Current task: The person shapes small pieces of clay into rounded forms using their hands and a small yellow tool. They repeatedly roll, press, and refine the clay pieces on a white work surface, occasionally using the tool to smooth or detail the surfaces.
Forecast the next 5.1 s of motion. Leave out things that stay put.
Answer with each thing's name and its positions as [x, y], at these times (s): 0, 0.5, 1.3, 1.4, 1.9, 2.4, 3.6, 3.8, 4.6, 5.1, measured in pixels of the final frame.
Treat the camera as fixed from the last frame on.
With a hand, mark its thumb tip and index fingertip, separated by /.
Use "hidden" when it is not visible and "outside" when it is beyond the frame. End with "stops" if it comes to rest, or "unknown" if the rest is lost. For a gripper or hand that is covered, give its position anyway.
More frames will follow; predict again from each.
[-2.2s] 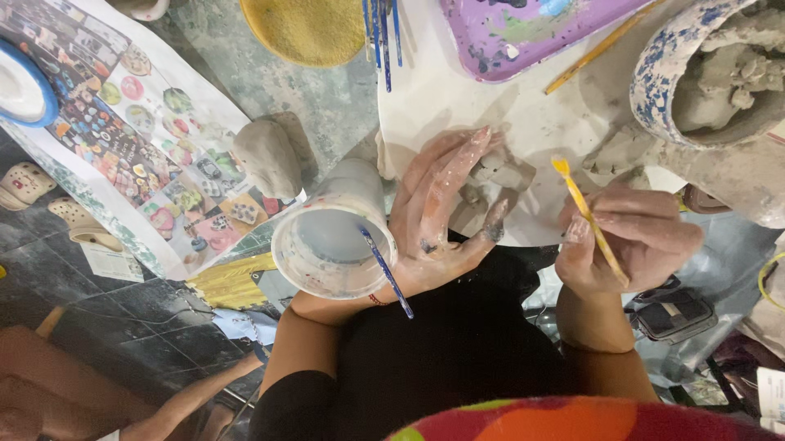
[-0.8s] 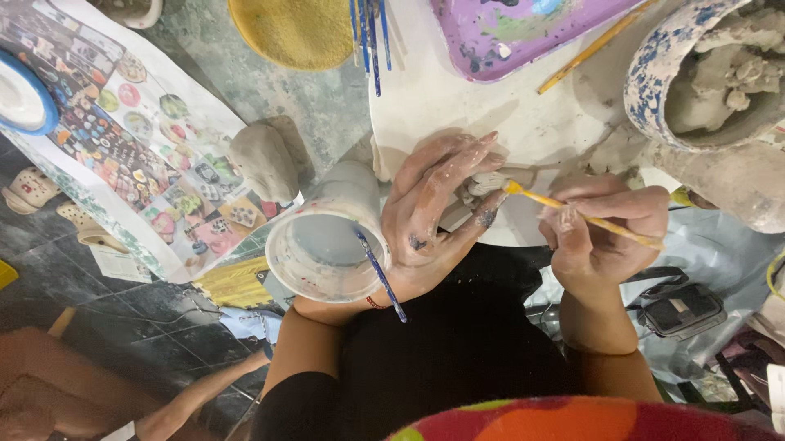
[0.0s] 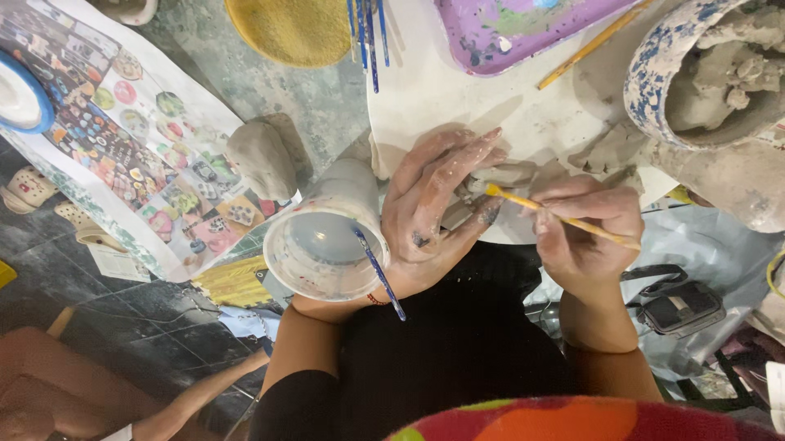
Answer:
yellow sculpting tool with flared tip: [563, 217] [568, 218] [571, 221] [562, 217] [576, 214] [584, 234] [567, 218] [560, 210] [553, 186] [538, 191]
small gray clay figure: [493, 181] [496, 178] [494, 179] [495, 178] [498, 176] [500, 180] [492, 170] [493, 162] [491, 171] [495, 170]
left hand: [492, 200]/[484, 140] [490, 196]/[485, 134] [493, 196]/[490, 133] [500, 207]/[496, 140] [497, 192]/[501, 144] [494, 196]/[505, 146] [495, 185]/[496, 133] [487, 179]/[486, 125] [480, 191]/[481, 143] [489, 188]/[486, 144]
right hand: [545, 215]/[573, 207] [550, 208]/[582, 197] [552, 209]/[573, 197] [544, 213]/[560, 198] [552, 208]/[561, 204] [564, 225]/[602, 213] [557, 215]/[584, 203] [556, 210]/[585, 203] [566, 199]/[574, 188] [553, 199]/[559, 187]

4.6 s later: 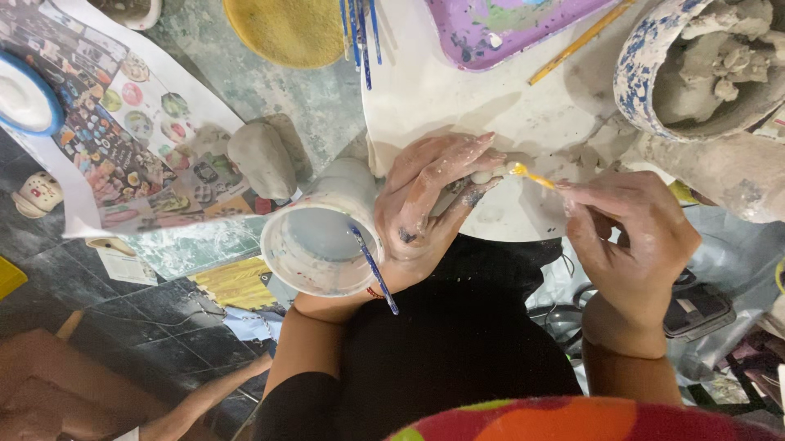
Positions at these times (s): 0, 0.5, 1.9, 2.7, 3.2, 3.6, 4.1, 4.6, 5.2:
yellow sculpting tool with flared tip: [556, 186] [541, 191] [493, 255] [555, 197] [572, 168] [572, 171] [547, 174] [576, 172] [565, 184]
small gray clay figure: [493, 170] [496, 170] [508, 151] [508, 152] [516, 150] stops
left hand: [482, 190]/[482, 143] [491, 188]/[487, 144] [516, 169]/[506, 116] [518, 171]/[504, 114] [518, 174]/[515, 112] [517, 174]/[516, 118] stops
right hand: [569, 199]/[576, 188] [555, 199]/[561, 187] [500, 265]/[504, 249] [555, 221]/[565, 205] [573, 174]/[589, 172] [578, 177]/[588, 186] [556, 185]/[564, 184] [580, 177]/[592, 181] [570, 193]/[581, 190]

